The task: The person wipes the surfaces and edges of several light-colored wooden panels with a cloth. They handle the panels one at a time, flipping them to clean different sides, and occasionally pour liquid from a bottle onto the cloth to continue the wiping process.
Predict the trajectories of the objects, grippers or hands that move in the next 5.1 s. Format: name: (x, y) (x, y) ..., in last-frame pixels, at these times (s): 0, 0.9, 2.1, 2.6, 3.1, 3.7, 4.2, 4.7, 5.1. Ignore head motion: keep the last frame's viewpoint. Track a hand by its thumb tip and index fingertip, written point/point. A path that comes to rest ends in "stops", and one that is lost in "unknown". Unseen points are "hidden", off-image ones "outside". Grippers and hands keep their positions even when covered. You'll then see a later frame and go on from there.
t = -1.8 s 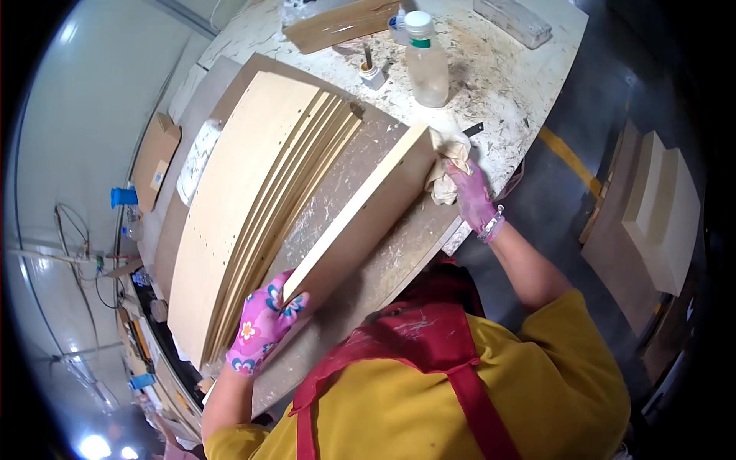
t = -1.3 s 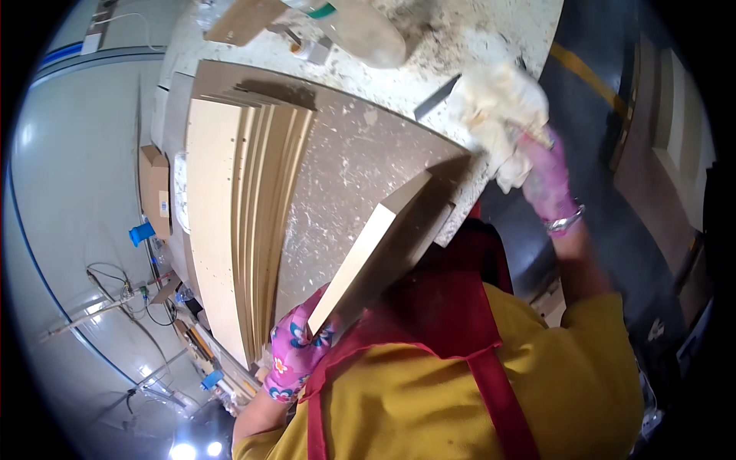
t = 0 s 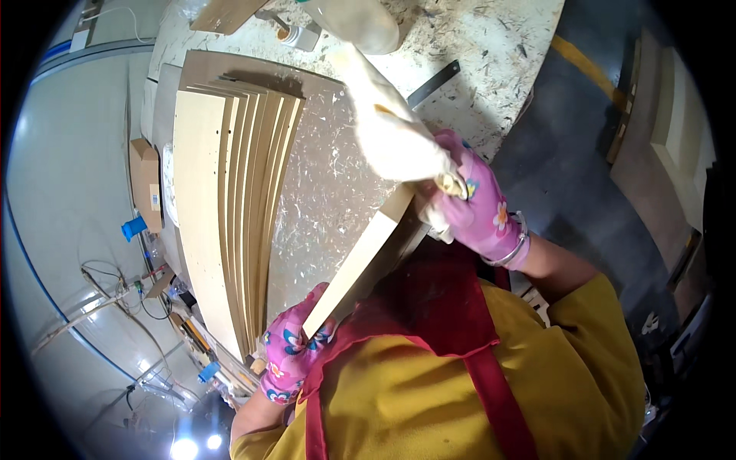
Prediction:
light wooden panel: (359, 267) (377, 245) (369, 273) (367, 266) (340, 270) (354, 248) (339, 260) (294, 263) (292, 244)
cream wiping cloth: (397, 136) (470, 151) (417, 127) (455, 129) (502, 130) (473, 41) (468, 91) (218, 241) (227, 144)
left hand: (327, 321)/(317, 303) (343, 317)/(327, 288) (342, 325)/(327, 298) (353, 306)/(338, 275) (295, 334)/(278, 336) (294, 276)/(290, 265) (333, 325)/(327, 309) (268, 342)/(256, 321) (269, 339)/(254, 321)
right hand: (423, 190)/(420, 159) (483, 165)/(486, 143) (454, 186)/(456, 138) (470, 137)/(470, 116) (508, 94)/(502, 84) (417, 34)/(413, 28) (412, 86)/(431, 71) (250, 172)/(227, 179) (259, 144)/(238, 122)

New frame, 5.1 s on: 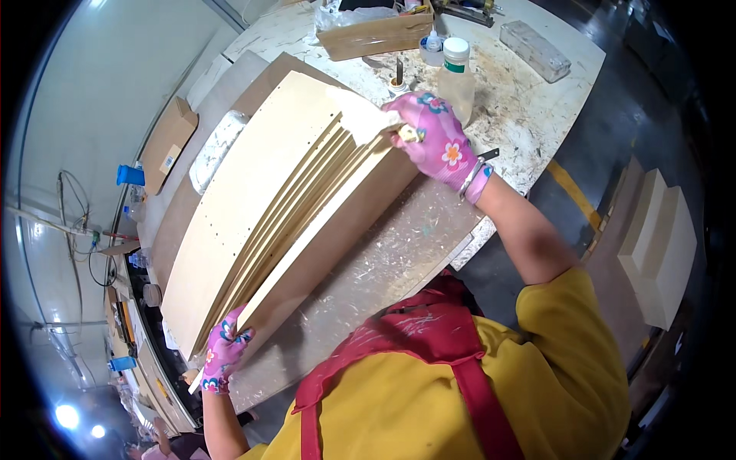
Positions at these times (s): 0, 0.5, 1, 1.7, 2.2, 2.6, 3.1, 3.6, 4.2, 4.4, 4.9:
light wooden panel: (313, 251) (316, 254) (332, 261) (378, 293) (389, 288) stops
cream wiping cloth: (368, 118) (375, 135) (428, 16) (486, 61) (445, 122) (453, 137) (461, 155) (460, 152) (459, 155) (460, 149) (454, 155)
clear plastic bottle with green label: (455, 83) (455, 83) (455, 83) (429, 106) (419, 174) (398, 171) (390, 158) (383, 146) (447, 89) (432, 67) (431, 81)
left hand: (252, 332)/(244, 307) (278, 312)/(266, 289) (281, 329)/(278, 301) (306, 296)/(334, 277) (411, 219)/(402, 166) (369, 198)/(387, 148) (365, 172)/(396, 130) (354, 144)/(399, 123) (436, 118)/(434, 69) (443, 89)/(424, 51) (405, 126)/(367, 92)
right hand: (392, 132)/(387, 110) (387, 130)/(385, 103) (435, 42)/(440, 16) (483, 69)/(493, 61) (459, 128)/(447, 117) (478, 131)/(454, 123) (472, 142)/(451, 138) (475, 144)/(452, 136) (490, 147)/(468, 136) (486, 149)/(464, 138) (481, 150)/(462, 142)

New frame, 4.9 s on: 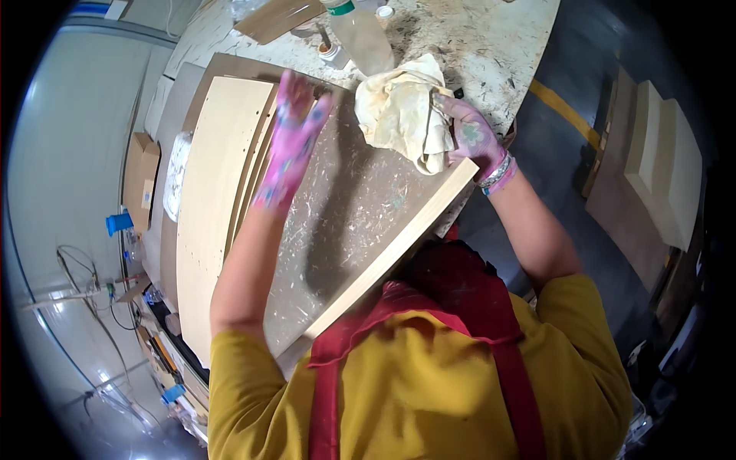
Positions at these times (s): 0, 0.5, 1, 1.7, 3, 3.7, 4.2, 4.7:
light wooden panel: (368, 278) (360, 266) (365, 259) (361, 251) (360, 248) (368, 276) (360, 281) (369, 284)
cream wiping cloth: (405, 113) (518, 48) (351, 190) (375, 147) (463, 156) (455, 141) (459, 150) (471, 151)
left hand: (335, 100)/(290, 73) (351, 297)/(341, 257) (350, 295)/(344, 261) (349, 289)/(339, 255) (332, 300)/(325, 265) (345, 314)/(337, 270) (330, 321)/(325, 279) (327, 314)/(326, 269)
right hand: (437, 99)/(411, 95) (505, 74)/(491, 76) (388, 230)/(378, 212) (411, 202)/(408, 181) (468, 159)/(471, 155) (458, 176)/(447, 149) (458, 178)/(449, 155) (468, 165)/(467, 156)

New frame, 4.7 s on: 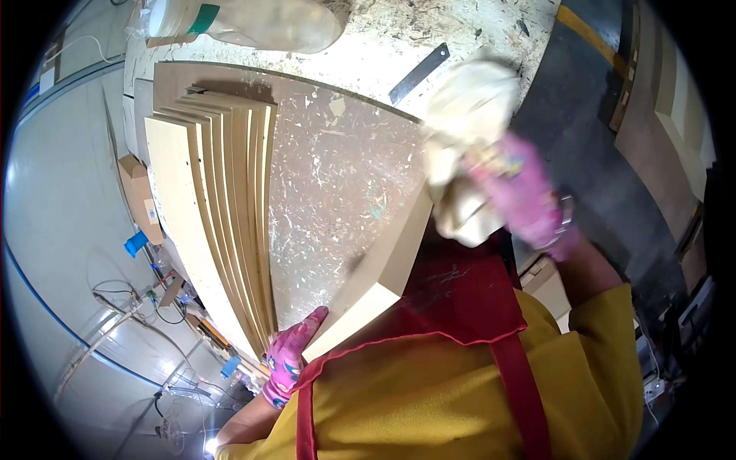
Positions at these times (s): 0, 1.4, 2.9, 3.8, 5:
light wooden panel: (368, 290) (342, 335) (290, 368) (296, 344) (281, 341)
cream wiping cloth: (466, 144) (297, 306) (290, 356) (271, 386) (285, 365)
left hand: (325, 342)/(308, 318) (340, 326)/(333, 319) (284, 372)/(276, 374) (291, 352)/(282, 348) (280, 363)/(273, 358)
right hand: (461, 169)/(461, 148) (355, 319)/(308, 309) (299, 364)/(289, 364) (277, 384)/(271, 383) (269, 370)/(274, 363)

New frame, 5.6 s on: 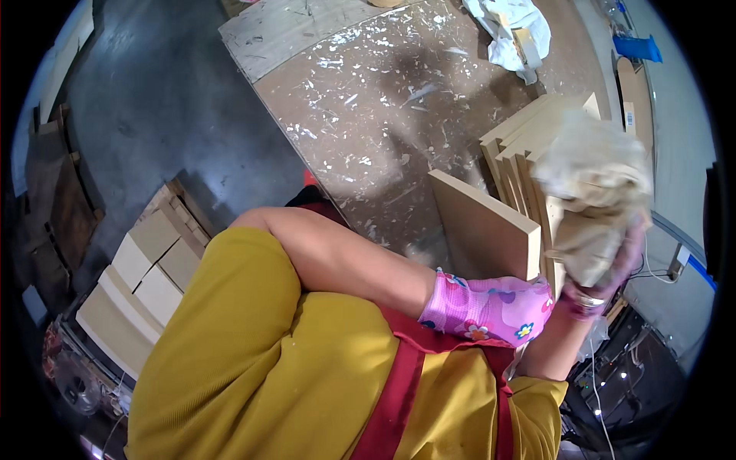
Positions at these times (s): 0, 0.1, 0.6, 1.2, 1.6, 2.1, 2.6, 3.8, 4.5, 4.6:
light wooden panel: (492, 239) (491, 250) (495, 254) (492, 248) (491, 257) (490, 255) (490, 241) hidden hidden hidden
cream wiping cloth: (592, 190) (486, 166) (484, 171) (582, 215) (450, 160) (474, 176) (545, 182) (492, 190) (537, 222) (608, 217)
left hand: (512, 315)/(516, 308) (509, 315)/(513, 308) (530, 299)/(541, 295) (523, 295)/(537, 293) (530, 305)/(543, 307) (535, 300)/(543, 300) (528, 308)/(534, 316) unknown
right hand: (623, 218)/(613, 182) (530, 206)/(523, 177) (527, 200)/(508, 173) (584, 254)/(595, 227) (475, 182)/(472, 158) (485, 188)/(480, 164) (573, 209)/(560, 179) (547, 242)/(542, 206) (579, 220)/(565, 186) (634, 225)/(623, 191)

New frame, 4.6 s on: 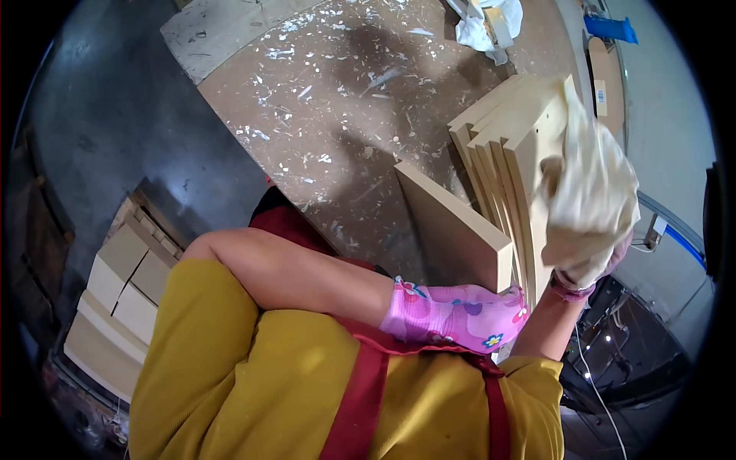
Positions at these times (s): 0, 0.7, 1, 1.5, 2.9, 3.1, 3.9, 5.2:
cream wiping cloth: (589, 201) (434, 153) (447, 161) (429, 154) (449, 160) (508, 203) (481, 186) (435, 151)
right hand: (616, 209)/(604, 175) (461, 193)/(460, 176) (471, 202)/(473, 183) (440, 181)/(437, 173) (489, 181)/(465, 169) (563, 201)/(536, 184) (486, 211)/(455, 191) (464, 195)/(460, 155)

